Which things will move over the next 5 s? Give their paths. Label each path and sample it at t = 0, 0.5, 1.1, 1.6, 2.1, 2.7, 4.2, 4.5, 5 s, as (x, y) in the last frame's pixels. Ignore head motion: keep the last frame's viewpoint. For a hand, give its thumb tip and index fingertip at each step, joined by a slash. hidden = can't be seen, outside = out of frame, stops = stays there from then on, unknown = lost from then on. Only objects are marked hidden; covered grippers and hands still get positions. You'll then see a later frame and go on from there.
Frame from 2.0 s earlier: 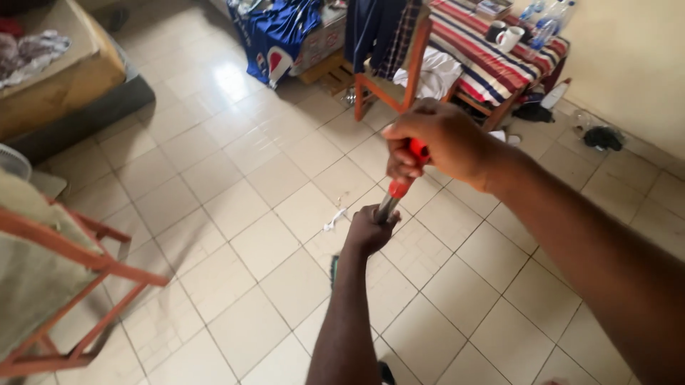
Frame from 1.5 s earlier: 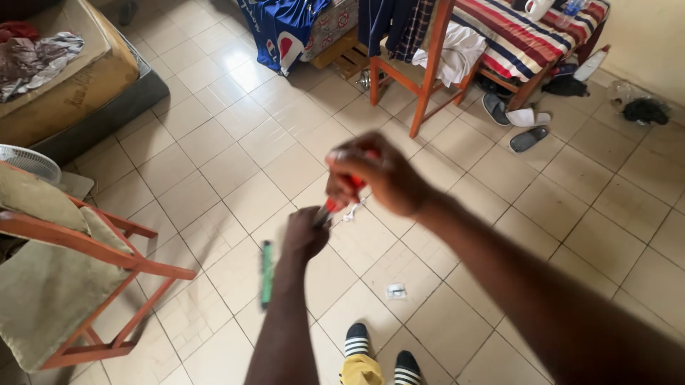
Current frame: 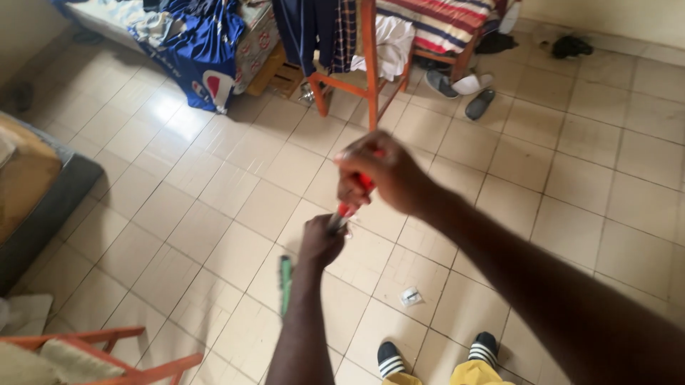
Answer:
green broom with metal pole and red grip: (334, 224) (400, 245) (643, 149) (436, 161) (444, 126) (489, 67) (493, 48) (390, 83) (489, 92)
twisted white paper strip: (344, 205) (344, 205) (344, 205) (344, 205) (344, 205) (421, 115) (456, 103) (456, 103) hidden
left hand: (342, 228)/(342, 229) (395, 247)/(389, 242) (592, 161)/(570, 177) (415, 176)/(408, 176) (450, 145)/(449, 141) (486, 98)/(479, 108) (485, 81)/(483, 81) (397, 101)/(382, 92) (489, 120)/(492, 103)
right hand: (338, 158)/(366, 191) (451, 195)/(468, 223) outside (500, 98)/(514, 129) (523, 44)/(520, 81) outside outside (453, 43)/(455, 70) (571, 17)/(566, 49)

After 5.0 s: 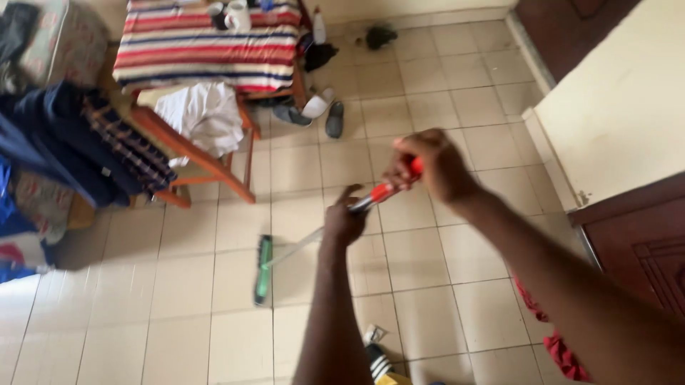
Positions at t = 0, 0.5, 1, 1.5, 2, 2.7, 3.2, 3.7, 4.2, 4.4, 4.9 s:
green broom with metal pole and red grip: (356, 206) (400, 166) (422, 212) (547, 153) (454, 290) (495, 159) (443, 278) (501, 183) (573, 86) (577, 129) (556, 304)
left hand: (368, 207)/(361, 187) (396, 167)/(388, 179) (403, 216)/(402, 211) (494, 162)/(489, 173) (425, 282)/(411, 285) (469, 153)/(459, 172) (418, 261)/(402, 266) (477, 190)/(461, 190) (526, 105)/(524, 118) (516, 144)/(519, 157) (507, 302)/(492, 312)
right hand: (400, 138)/(414, 175) (441, 64)/(460, 106) (474, 154)/(491, 175) (640, 70)/(670, 98) (516, 243)/(519, 261) (587, 75)/(575, 101) (479, 196)/(487, 231) (550, 105)/(549, 128) outside/(655, 3) (673, 20)/(667, 53) (597, 246)/(617, 260)

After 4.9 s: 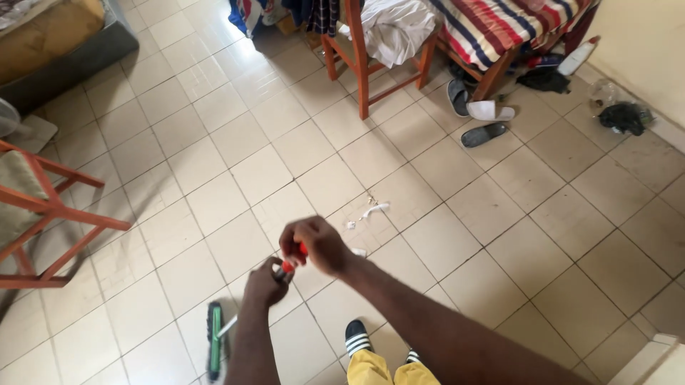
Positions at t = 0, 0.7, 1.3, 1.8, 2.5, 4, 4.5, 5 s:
green broom with metal pole and red grip: (278, 275) (399, 170) (266, 211) (322, 203) (327, 170) (540, 232) (424, 325) (508, 264)
left hand: (292, 272)/(282, 266) (417, 168)/(408, 182) (284, 213)/(280, 217) (329, 210)/(342, 207) (353, 175)/(362, 179) (505, 218)/(491, 225) (406, 300)/(396, 301) (478, 252)/(484, 247)
right hand: (298, 237)/(293, 257) (430, 85)/(417, 111) (279, 161)/(273, 181) (347, 151)/(341, 163) (306, 83)/(303, 116) outside/(676, 205) (493, 308)/(494, 331) (627, 213)/(622, 232)

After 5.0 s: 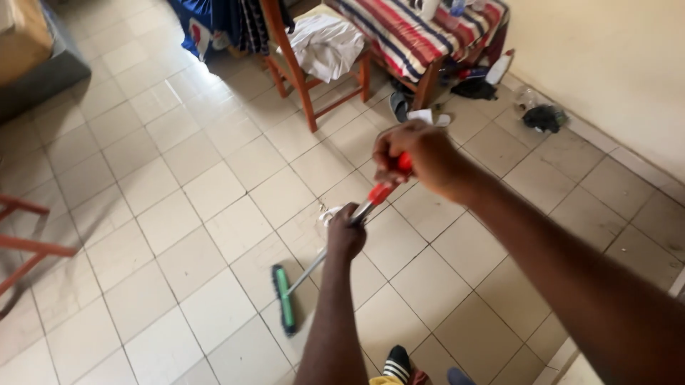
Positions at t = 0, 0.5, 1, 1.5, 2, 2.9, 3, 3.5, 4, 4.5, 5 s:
green broom with metal pole and red grip: (356, 216) (204, 168) (89, 216) (125, 163) (95, 64) (213, 158) (246, 154) (335, 155) (283, 202) (356, 186) (425, 168)
left hand: (358, 219)/(363, 214) (252, 185)/(259, 181) (137, 223)/(127, 217) (192, 184)/(187, 174) (224, 122)/(227, 130) (261, 184)/(263, 177) (291, 182)/(296, 173) (356, 181)/(363, 183) (290, 218)/(294, 216) (360, 202)/(367, 205) (414, 176)/(409, 176)
right hand: (393, 149)/(390, 164) (224, 96)/(225, 118) (101, 182)/(92, 189) (157, 118)/(152, 124) outside (232, 113)/(232, 128) (271, 103)/(271, 122) (363, 90)/(361, 114) (300, 165)/(301, 182) (397, 131)/(396, 153) (430, 143)/(424, 158)

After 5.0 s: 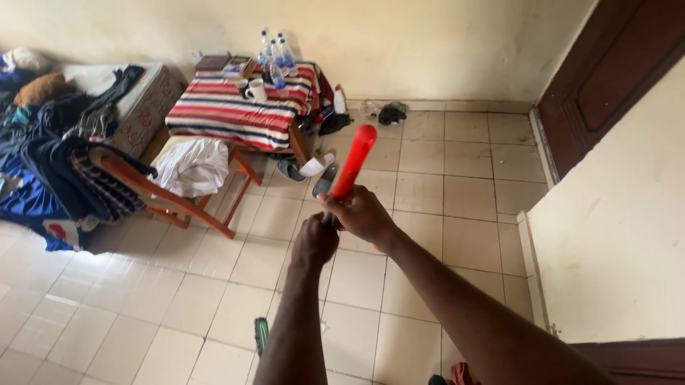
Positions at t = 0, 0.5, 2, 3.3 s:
green broom with metal pole and red grip: (326, 219) (448, 188) (645, 247) (454, 317)
left hand: (330, 220)/(328, 222) (369, 179)/(363, 181) (403, 179)/(399, 194) outside/(113, 361)
right hand: (319, 198)/(325, 208) (465, 123)/(467, 139) outside (302, 241)/(284, 247)

